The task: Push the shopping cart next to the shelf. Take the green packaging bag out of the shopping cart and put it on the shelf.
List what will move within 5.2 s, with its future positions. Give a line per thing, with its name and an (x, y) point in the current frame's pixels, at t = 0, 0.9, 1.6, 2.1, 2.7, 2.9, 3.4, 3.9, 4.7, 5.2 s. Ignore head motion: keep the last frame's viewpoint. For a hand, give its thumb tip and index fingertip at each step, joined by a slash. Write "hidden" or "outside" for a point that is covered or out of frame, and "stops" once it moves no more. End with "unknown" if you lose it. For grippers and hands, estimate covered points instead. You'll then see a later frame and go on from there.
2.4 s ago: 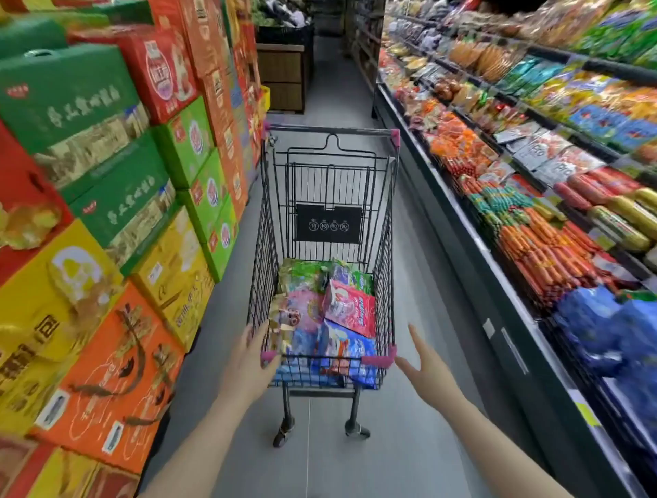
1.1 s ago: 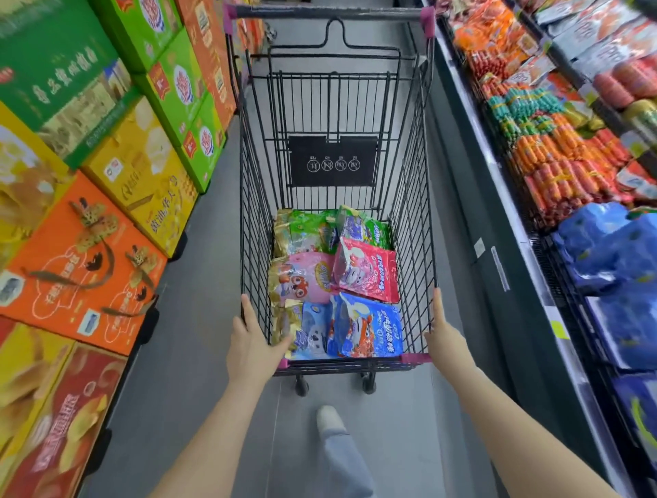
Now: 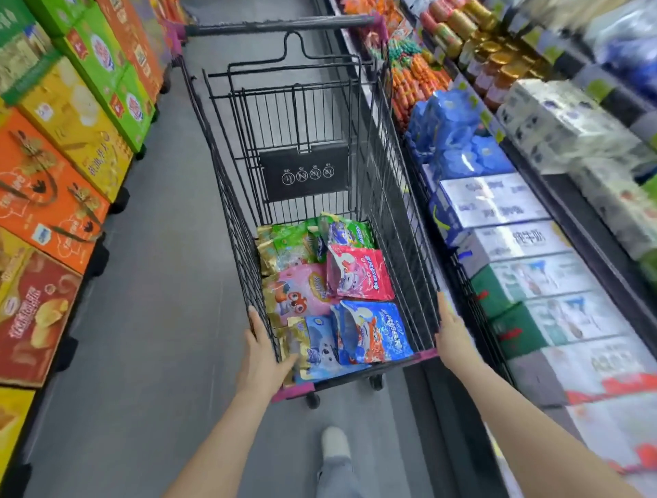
black wire shopping cart: (313, 226) (354, 259) (354, 238) stops
green cheese stick bag: (347, 235) (347, 235) (347, 235) (380, 238) (371, 242) (370, 222) (388, 270) (389, 286) (427, 324) outside
green cheese stick bag: hidden hidden hidden (350, 243) (350, 243) (350, 243) (369, 245) (369, 261) (389, 213) (484, 381)
left hand: (297, 351)/(249, 305) (328, 336)/(292, 295) (333, 227)/(341, 211) (363, 233)/(364, 230) (362, 244)/(364, 239) (360, 227)/(362, 221) (360, 245)/(363, 239) (365, 261)/(363, 260) (377, 211)/(391, 205) (457, 361)/(475, 340)
right hand: (441, 334)/(443, 294) (481, 343)/(490, 303) (381, 276)/(400, 266) (385, 266)/(399, 265) (378, 269)/(392, 270) (378, 248)/(394, 260) (385, 277)/(394, 285) (387, 295)/(397, 302) (417, 343)/(441, 353) outside

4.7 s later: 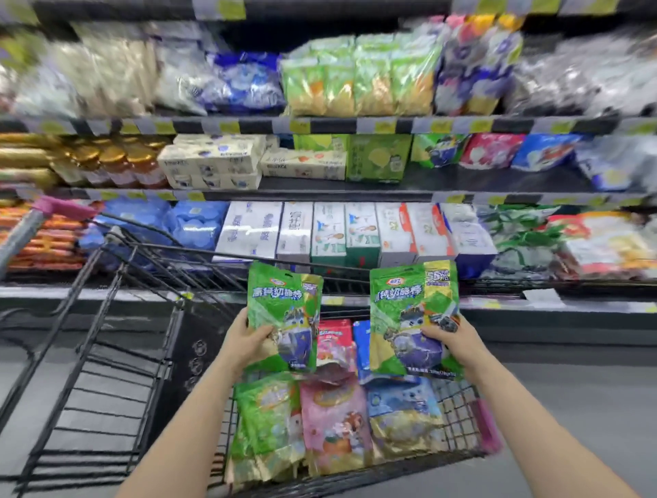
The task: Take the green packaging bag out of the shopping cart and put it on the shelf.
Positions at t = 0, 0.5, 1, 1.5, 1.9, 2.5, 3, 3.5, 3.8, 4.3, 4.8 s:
green cheese stick bag: (414, 319) (598, 290) (538, 193) (468, 167) (456, 158) (452, 152) (488, 138) hidden hidden hidden hidden
green cheese stick bag: (283, 318) (456, 294) (439, 217) (395, 208) (397, 197) (409, 194) (451, 168) (445, 156) stops
left hand: (271, 329)/(266, 313) (442, 307)/(424, 289) (431, 226)/(423, 222) (388, 219)/(383, 212) (391, 206)/(385, 199) (400, 201)/(398, 192) (437, 175)/(434, 174) (434, 170)/(413, 152) (429, 176)/(414, 162) (447, 197)/(432, 188) (426, 338)/(412, 322)
right hand: (421, 332)/(425, 316) (606, 303)/(610, 287) (543, 203)/(549, 191) (471, 175)/(475, 162) (457, 164)/(459, 159) (450, 167)/(469, 152) (460, 187)/(473, 172) (447, 169)/(463, 157) (448, 175)/(465, 158) (494, 186)/(495, 175) (520, 291)/(508, 270)

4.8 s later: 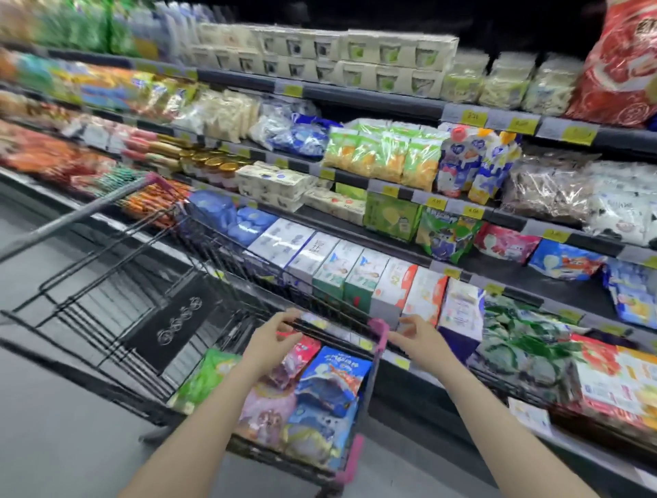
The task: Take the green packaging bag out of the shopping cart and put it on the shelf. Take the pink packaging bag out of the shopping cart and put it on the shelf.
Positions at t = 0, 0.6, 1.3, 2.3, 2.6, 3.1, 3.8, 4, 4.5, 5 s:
pink cheese stick bag: (295, 357) (295, 357) (281, 344) (304, 345) (323, 364) (320, 355) (408, 368) (484, 398) (606, 370) (553, 289)
pink cheese stick bag: hidden hidden (269, 365) (261, 331) (275, 347) (263, 339) (316, 307) (373, 330) (469, 325) (456, 282)
left hand: (301, 335)/(298, 320) (204, 333)/(208, 321) (268, 344)/(266, 334) (263, 337)/(265, 320) (273, 351)/(269, 346) (260, 346)/(263, 333) (311, 313)/(319, 296) (366, 336)/(370, 317) (461, 332)/(446, 308) (448, 289)/(439, 275)
right hand: (384, 330)/(397, 319) (270, 353)/(288, 350) (283, 347)/(298, 346) (293, 348)/(315, 344) (311, 367)/(331, 362) (309, 361)/(327, 354) (392, 382)/(423, 372) (476, 421)/(504, 403) (609, 391)/(628, 379) (557, 306)/(567, 297)

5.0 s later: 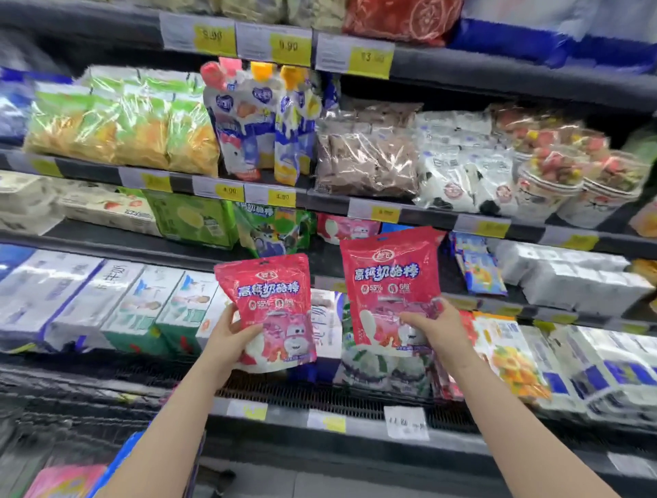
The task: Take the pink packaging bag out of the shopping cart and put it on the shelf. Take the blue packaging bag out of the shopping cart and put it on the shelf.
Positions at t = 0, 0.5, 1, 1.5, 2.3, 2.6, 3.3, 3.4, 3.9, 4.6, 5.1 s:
pink cheese stick bag: (392, 291) (342, 245) (360, 237) (356, 232) hidden hidden hidden hidden hidden hidden hidden
pink cheese stick bag: (268, 313) (267, 298) (268, 300) (283, 301) (353, 240) stops
blue cheese stick bag: (121, 459) (121, 459) (121, 459) (121, 459) (121, 459) (121, 459) (121, 459) (121, 459) (121, 459) (121, 459) (114, 490)
left hand: (264, 323)/(253, 302) (265, 310)/(252, 291) (265, 311)/(254, 293) (280, 313)/(270, 293) (333, 278)/(333, 253) (338, 275)/(333, 251) (272, 315)/(261, 287) (225, 346)/(210, 315) outside outside (40, 497)/(61, 473)
right hand: (398, 316)/(407, 301) (353, 260)/(356, 246) (358, 248)/(363, 241) (359, 242)/(383, 233) (359, 259)/(370, 237) (359, 257)/(367, 246) (358, 283)/(371, 268) (333, 302)/(350, 283) outside outside/(29, 481) outside/(99, 496)

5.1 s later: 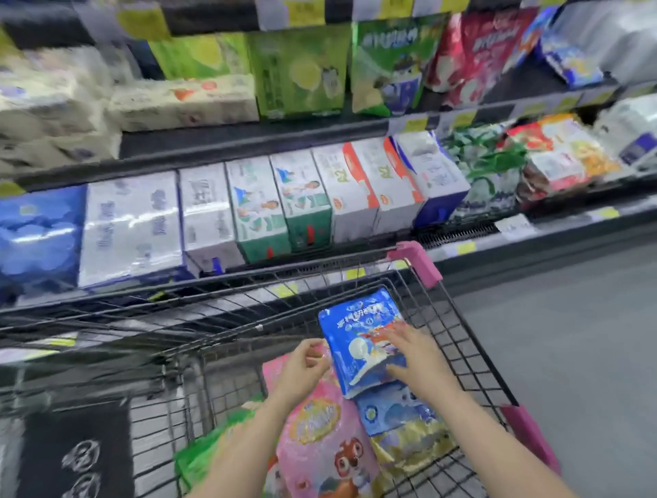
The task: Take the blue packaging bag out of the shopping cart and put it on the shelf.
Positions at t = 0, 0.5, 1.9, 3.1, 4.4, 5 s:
blue cheese stick bag: (364, 339) (345, 347) (366, 350) outside (496, 127) (531, 112)
blue cheese stick bag: hidden (402, 357) (501, 328) outside (486, 46) (474, 53)
left hand: (330, 358)/(324, 342) (330, 357)/(316, 347) (357, 373)/(347, 329) outside (497, 138)/(495, 117) (530, 122)/(522, 100)
right hand: (388, 375)/(376, 338) (356, 379)/(348, 353) (563, 406)/(600, 378) outside (546, 59)/(558, 50) (567, 106)/(556, 83)

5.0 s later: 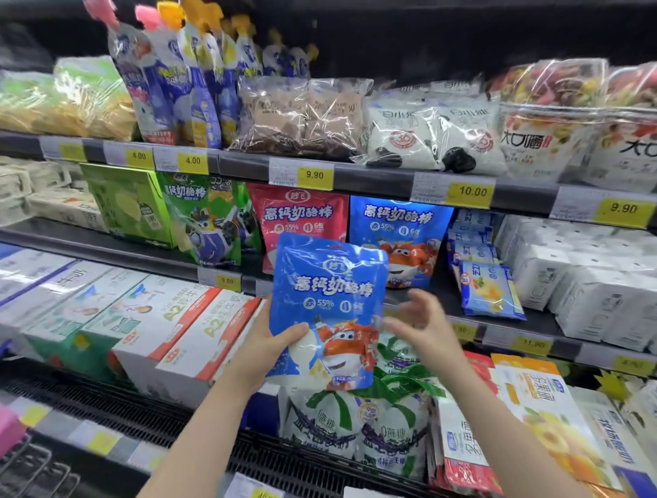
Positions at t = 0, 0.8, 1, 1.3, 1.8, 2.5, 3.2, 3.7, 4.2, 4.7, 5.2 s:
pink cheese stick bag: (298, 219) (298, 219) (298, 219) (298, 219) (298, 219) (298, 219) (290, 238) (294, 236) stops
blue cheese stick bag: (326, 313) (414, 250) (415, 250) (413, 251) (403, 249) (409, 258) stops
left hand: (309, 323)/(300, 290) (374, 268)/(371, 246) (377, 266)/(347, 221) (398, 277)/(382, 225) (390, 289)/(368, 242) (264, 257)/(252, 234) (254, 251)/(264, 253) (263, 259)/(263, 249) (244, 265)/(236, 247) (196, 245)/(172, 221) (208, 249)/(175, 221)
right hand: (373, 322)/(399, 291) (412, 283)/(423, 262) (412, 280)/(429, 258) (437, 252)/(459, 231) (411, 277)/(431, 260) (316, 266)/(336, 239) (320, 246)/(323, 240) (303, 261)/(322, 261) (281, 274)/(301, 258) (215, 246)/(213, 236) (224, 248)/(231, 232)

